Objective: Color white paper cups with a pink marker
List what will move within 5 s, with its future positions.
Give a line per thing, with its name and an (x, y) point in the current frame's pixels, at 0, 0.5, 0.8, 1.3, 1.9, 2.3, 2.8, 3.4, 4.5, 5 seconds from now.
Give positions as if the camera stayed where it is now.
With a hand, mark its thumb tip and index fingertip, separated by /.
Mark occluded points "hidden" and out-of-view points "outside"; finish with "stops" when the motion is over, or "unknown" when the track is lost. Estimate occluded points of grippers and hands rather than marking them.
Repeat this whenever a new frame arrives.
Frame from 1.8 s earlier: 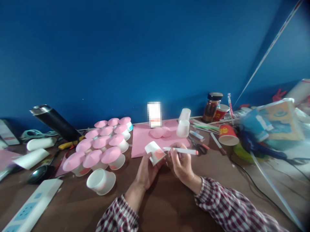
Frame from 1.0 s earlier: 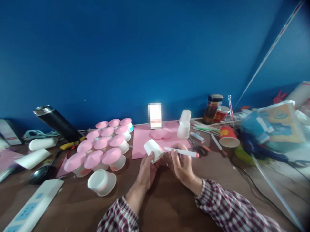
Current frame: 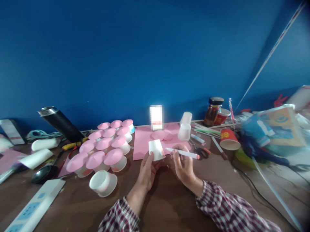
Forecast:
white paper cup with pink patch: (156, 150) (155, 150) (154, 151) (154, 149) (160, 151) (161, 152) stops
left hand: (153, 153)/(157, 149) (150, 151)/(158, 150) (147, 150)/(156, 150) (148, 150)/(156, 150) (155, 153)/(161, 150) (157, 154)/(163, 152) stops

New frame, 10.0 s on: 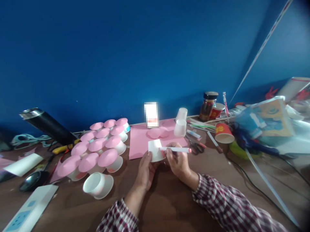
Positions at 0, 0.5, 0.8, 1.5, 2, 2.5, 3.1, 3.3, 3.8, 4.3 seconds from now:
white paper cup with pink patch: (155, 150) (149, 149) (150, 150) (158, 145) (156, 147) (151, 146) stops
pink marker with white barrel: (176, 149) (173, 151) (168, 152) (172, 148) (168, 148) (166, 149) stops
left hand: (151, 152)/(157, 149) (143, 150)/(151, 148) (145, 151)/(154, 149) (145, 150)/(151, 153) (156, 156)/(159, 156) (149, 153)/(149, 153) (147, 154)/(147, 152) stops
right hand: (167, 149)/(167, 151) (167, 147)/(164, 144) (158, 161)/(162, 141) (158, 159)/(169, 136) (157, 157)/(165, 138) (156, 160)/(165, 138) (162, 155)/(164, 141) (163, 152)/(163, 142) (163, 153)/(160, 149) (162, 153)/(160, 149)

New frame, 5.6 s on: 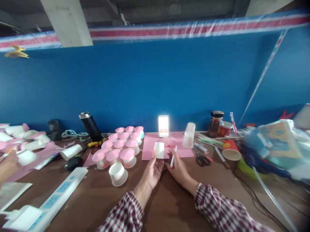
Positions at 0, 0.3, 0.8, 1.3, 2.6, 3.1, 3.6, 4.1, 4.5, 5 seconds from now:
pink marker with white barrel: (173, 158) (175, 151) (175, 150) (175, 150) (175, 147) (173, 145) (177, 147) (171, 150) (172, 147) (169, 158)
right hand: (168, 163)/(169, 151) (170, 159)/(170, 144) (169, 158)/(170, 143) (169, 157)/(171, 144) (171, 153)/(170, 143) (172, 153)/(170, 143) (175, 150)/(173, 149) (171, 152)/(168, 150) (172, 153)/(169, 149) (170, 161)/(165, 153)

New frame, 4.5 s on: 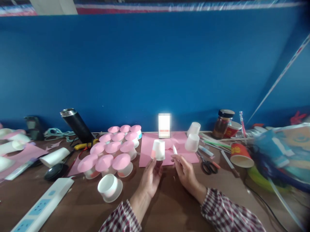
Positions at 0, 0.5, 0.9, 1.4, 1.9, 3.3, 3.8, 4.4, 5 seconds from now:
white paper cup with pink patch: (158, 150) (158, 152) (160, 151) (166, 156) stops
pink marker with white barrel: (176, 154) (172, 168) (176, 168) (179, 157) (181, 157) (177, 169) stops
left hand: (156, 159)/(156, 158) (158, 160)/(157, 160) (158, 161)/(158, 160) (162, 163)/(161, 162) (166, 166)/(166, 161) (159, 162)/(161, 164) stops
right hand: (176, 161)/(172, 156) (173, 170)/(167, 162) (172, 171)/(172, 163) (174, 162)/(178, 151) (178, 160)/(179, 151) (173, 169)/(170, 166) (173, 168)/(169, 165) (173, 168)/(169, 165) (171, 168)/(168, 168)

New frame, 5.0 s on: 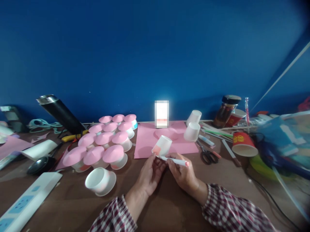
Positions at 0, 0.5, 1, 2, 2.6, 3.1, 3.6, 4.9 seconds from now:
pink marker with white barrel: (173, 160) (173, 160) (174, 159) (174, 159) (174, 159) (176, 158) (175, 158) (178, 156)
right hand: (169, 160)/(166, 159) (168, 160)/(165, 160) (170, 159)/(167, 158) (170, 158)/(167, 159) (170, 158)/(167, 160) (171, 157)/(169, 158) (171, 157)/(169, 161) (173, 155)/(172, 159)

